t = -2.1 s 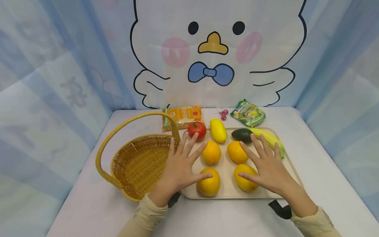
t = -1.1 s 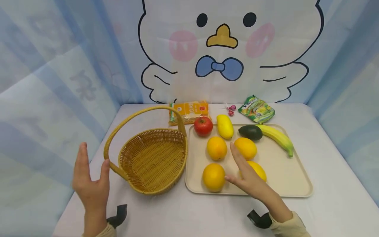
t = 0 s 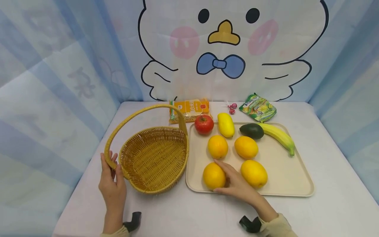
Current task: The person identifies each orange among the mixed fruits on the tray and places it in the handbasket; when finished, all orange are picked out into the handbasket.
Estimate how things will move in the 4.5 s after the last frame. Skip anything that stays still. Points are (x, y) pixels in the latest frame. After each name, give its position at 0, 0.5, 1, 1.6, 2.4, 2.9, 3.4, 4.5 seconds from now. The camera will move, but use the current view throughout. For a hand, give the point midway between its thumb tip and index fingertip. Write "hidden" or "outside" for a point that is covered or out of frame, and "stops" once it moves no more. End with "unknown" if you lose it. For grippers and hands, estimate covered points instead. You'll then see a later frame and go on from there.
orange: (214, 176) (215, 176) (214, 170) (203, 150) (195, 145) (186, 147) (179, 147) (169, 149)
right hand: (215, 173) (215, 173) (214, 169) (204, 148) (195, 143) (187, 145) (179, 146) (169, 148)

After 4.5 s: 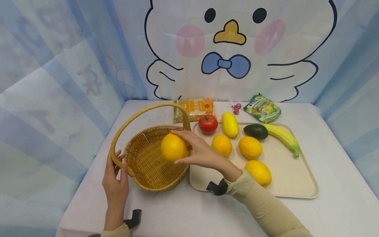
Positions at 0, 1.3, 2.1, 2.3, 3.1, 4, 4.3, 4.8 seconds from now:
orange: (174, 147) (162, 158) (161, 167) (161, 169) (160, 175) stops
right hand: (174, 146) (161, 156) (159, 164) (159, 166) (159, 172) (158, 172) (158, 171) (158, 166)

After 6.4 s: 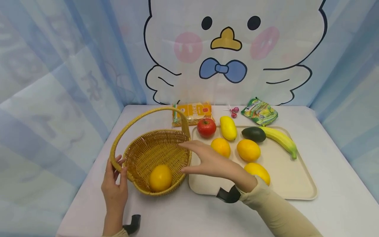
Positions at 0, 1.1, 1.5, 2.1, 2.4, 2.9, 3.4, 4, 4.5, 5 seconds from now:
right hand: (181, 156) (232, 153) (241, 153) (255, 160) (257, 165) (256, 171) stops

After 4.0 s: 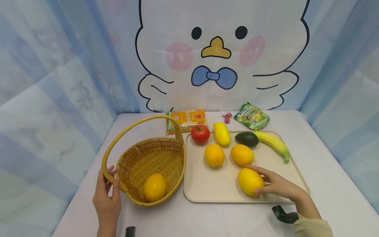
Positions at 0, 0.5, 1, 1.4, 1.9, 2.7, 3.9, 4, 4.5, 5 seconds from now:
orange: (251, 182) (251, 182) (251, 182) (252, 181) (252, 178) (254, 176) (245, 172) (244, 171) (235, 168) (227, 167)
right hand: (250, 176) (250, 177) (251, 177) (252, 176) (253, 173) (254, 171) (246, 168) (245, 167) (236, 165) (228, 164)

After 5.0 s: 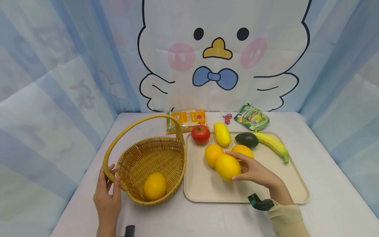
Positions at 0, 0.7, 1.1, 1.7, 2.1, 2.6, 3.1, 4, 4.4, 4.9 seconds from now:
orange: (228, 167) (214, 165) (206, 164) (201, 164) (197, 164) (191, 163) (181, 162) (173, 158) (170, 158) (168, 161)
right hand: (228, 164) (215, 162) (207, 161) (202, 161) (198, 160) (191, 160) (181, 159) (172, 156) (169, 157) (167, 159)

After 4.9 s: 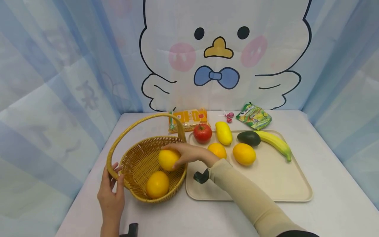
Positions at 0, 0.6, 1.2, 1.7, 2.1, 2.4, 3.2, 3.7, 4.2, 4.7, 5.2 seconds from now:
right hand: (169, 158) (169, 161) (170, 164) (170, 159) (170, 157) (171, 155) (173, 152) (182, 145) (197, 139) (210, 138) (221, 135)

